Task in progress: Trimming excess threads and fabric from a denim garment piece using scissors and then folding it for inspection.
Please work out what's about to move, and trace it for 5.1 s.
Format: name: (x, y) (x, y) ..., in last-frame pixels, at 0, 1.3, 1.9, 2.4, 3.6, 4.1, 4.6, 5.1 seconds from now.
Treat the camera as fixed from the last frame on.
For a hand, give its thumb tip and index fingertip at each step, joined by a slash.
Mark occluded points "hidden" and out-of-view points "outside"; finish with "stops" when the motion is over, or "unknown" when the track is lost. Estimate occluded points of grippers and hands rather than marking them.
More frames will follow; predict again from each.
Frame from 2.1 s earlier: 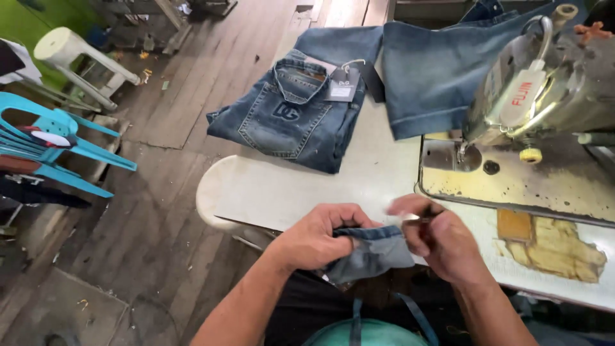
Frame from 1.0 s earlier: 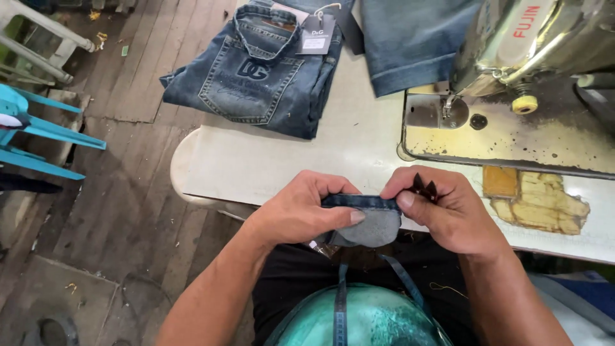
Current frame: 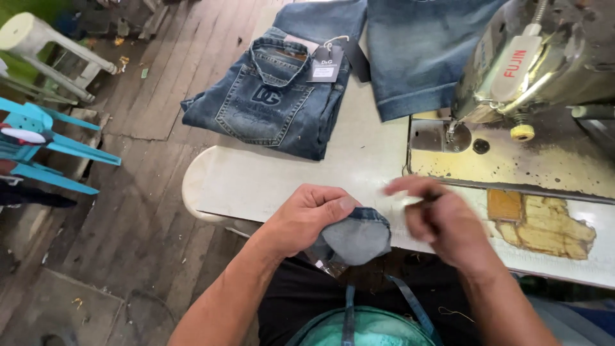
small hemmed denim piece: (356, 236) (364, 241) (362, 235) (359, 229) (361, 233) (357, 243) (367, 234) (366, 228)
black thread snips: (428, 213) (439, 216) (463, 203) (420, 217) (436, 202) (455, 219) (412, 203) (425, 230)
left hand: (352, 199)/(356, 218) (361, 226)/(366, 227) (362, 222)/(371, 220) (355, 215)/(372, 207) (348, 217)/(367, 214) (357, 212)/(369, 212) (358, 220)/(365, 224) (370, 223)/(373, 226)
right hand: (436, 208)/(405, 213) (430, 225)/(413, 236) (435, 203)/(428, 214) (379, 222)/(381, 208) (423, 213)/(410, 205) (401, 243)/(397, 235) (387, 216)/(381, 224) (382, 223)/(384, 218)

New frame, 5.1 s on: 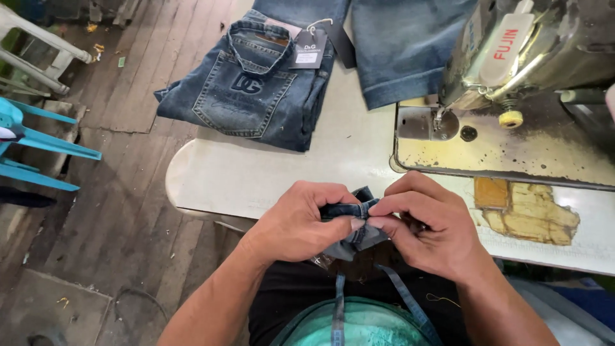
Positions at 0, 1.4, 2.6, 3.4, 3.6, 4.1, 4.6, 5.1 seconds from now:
small hemmed denim piece: (354, 222) (366, 227) (365, 222) (372, 219) (371, 221) (364, 224) stops
black thread snips: (413, 223) (422, 217) (396, 208) (452, 202) (409, 203) (392, 211) stops
left hand: (357, 216)/(361, 220) (364, 202)/(364, 215) (365, 198)/(369, 210) (365, 191)/(372, 208) (366, 190)/(373, 205) (366, 194)/(373, 210) stops
right hand: (370, 217)/(372, 211) (413, 226)/(388, 215) (394, 213)/(385, 208) (411, 194)/(412, 194) (406, 208)/(387, 212) (387, 214)/(372, 225) stops

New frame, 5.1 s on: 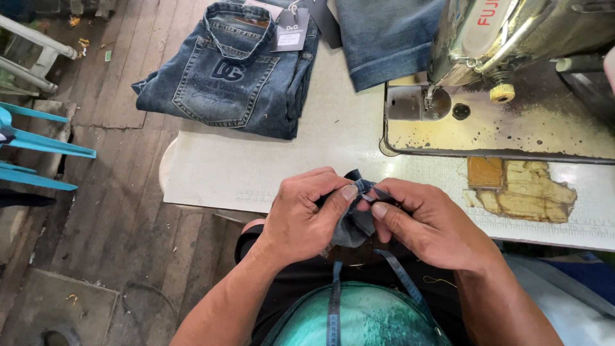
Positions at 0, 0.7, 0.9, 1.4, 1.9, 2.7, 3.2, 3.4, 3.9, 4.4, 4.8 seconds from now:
small hemmed denim piece: (353, 213) (356, 213) (360, 212) (353, 230) (358, 214) (345, 226) (352, 233) (348, 223) (347, 231) (337, 233) (335, 238)
black thread snips: (382, 197) (402, 209) (443, 182) (418, 170) (406, 190) (399, 209) (407, 204) (410, 194) (406, 201) (446, 186) (391, 214)
left hand: (352, 183)/(358, 200) (352, 181)/(360, 200) (347, 179)/(360, 193) (356, 191)/(365, 201) (347, 198)/(353, 192) (346, 199)/(342, 217) (333, 209)/(347, 216) (332, 214)/(347, 217) (348, 220)/(354, 224) (339, 216)/(346, 222) (346, 222)/(350, 227)
right hand: (375, 199)/(363, 215) (365, 193)/(363, 190) (407, 180)/(398, 189) (390, 192)/(382, 178) (373, 217)/(361, 193) (380, 202)/(377, 212) (377, 214)/(362, 189) (377, 219)/(364, 196) (368, 221)/(359, 205) (403, 205)/(404, 213) (366, 209)/(367, 217)

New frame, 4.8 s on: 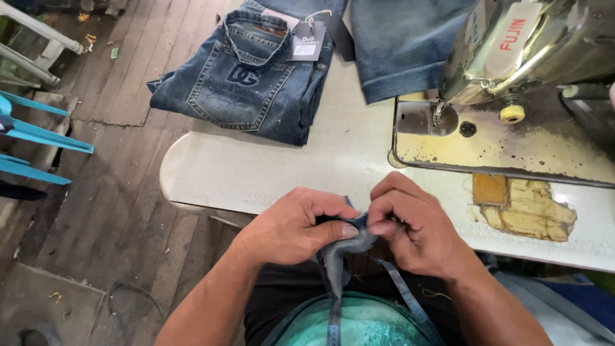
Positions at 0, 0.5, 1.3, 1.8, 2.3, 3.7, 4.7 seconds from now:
black thread snips: (401, 224) (410, 222) (425, 220) (422, 230) hidden (471, 208) (435, 223)
left hand: (355, 229)/(359, 235) (336, 230)/(351, 233) (321, 241)/(341, 243) (326, 242)/(349, 247) (332, 238)/(349, 243) (364, 216)/(374, 216) (353, 210)/(377, 211)
right hand: (377, 217)/(377, 226) (469, 204)/(452, 237) (391, 226)/(388, 216) (387, 242)/(384, 226) (389, 247)/(384, 222) (415, 219)/(421, 220) (395, 217)/(396, 214)

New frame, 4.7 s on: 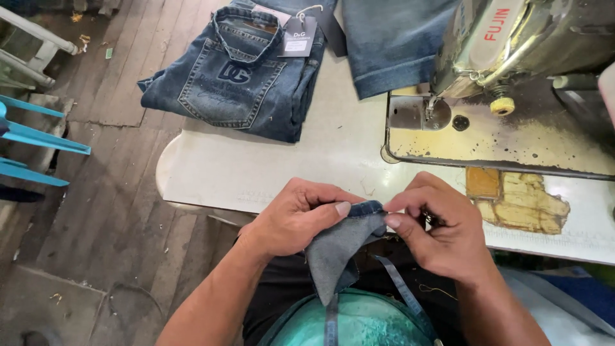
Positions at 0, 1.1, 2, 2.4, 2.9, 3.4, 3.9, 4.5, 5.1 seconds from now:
small hemmed denim piece: (343, 242) (340, 252) (350, 256) (353, 255) (340, 191) (328, 169) (332, 161) (347, 158) (350, 183)
black thread snips: (427, 219) (404, 216) (413, 211) (417, 213) (422, 202) (371, 238) (393, 220) (376, 209) (374, 235)
left hand: (345, 206)/(369, 207) (336, 227)/(346, 229) (357, 229)/(360, 234) (347, 235)/(352, 238) (300, 178)/(316, 169) (277, 163)/(285, 143) (321, 172)/(281, 128) (340, 191)/(299, 135) (312, 178)/(307, 175)
right hand: (387, 213)/(388, 210) (382, 237)/(380, 235) (389, 231)/(374, 215) (392, 236)/(373, 216) (395, 187)/(395, 191) (361, 211)/(357, 221) (355, 213)/(354, 206) (359, 189)/(357, 189) (371, 210)/(361, 210)

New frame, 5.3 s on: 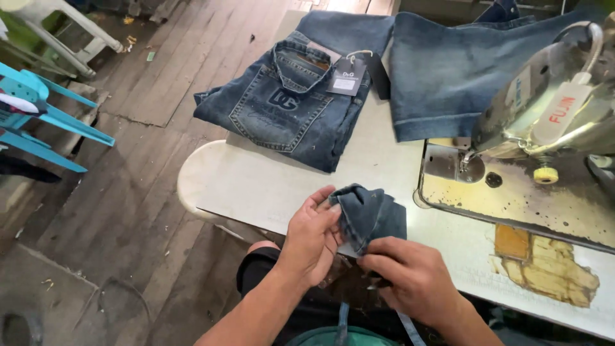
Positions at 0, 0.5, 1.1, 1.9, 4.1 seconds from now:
small hemmed denim piece: (369, 217) (362, 255) (344, 247) (354, 261) (347, 274)
black thread snips: (377, 282) (409, 232) (398, 242) (433, 209) (491, 267)
left hand: (336, 209)/(334, 191) (346, 233)/(370, 208) (347, 205)/(356, 209) (349, 244)/(348, 253) (354, 251)/(350, 260)
right hand: (376, 263)/(370, 257) (378, 236)/(376, 215) (360, 250)/(377, 221) (397, 222)/(393, 204) (463, 283)/(465, 297)

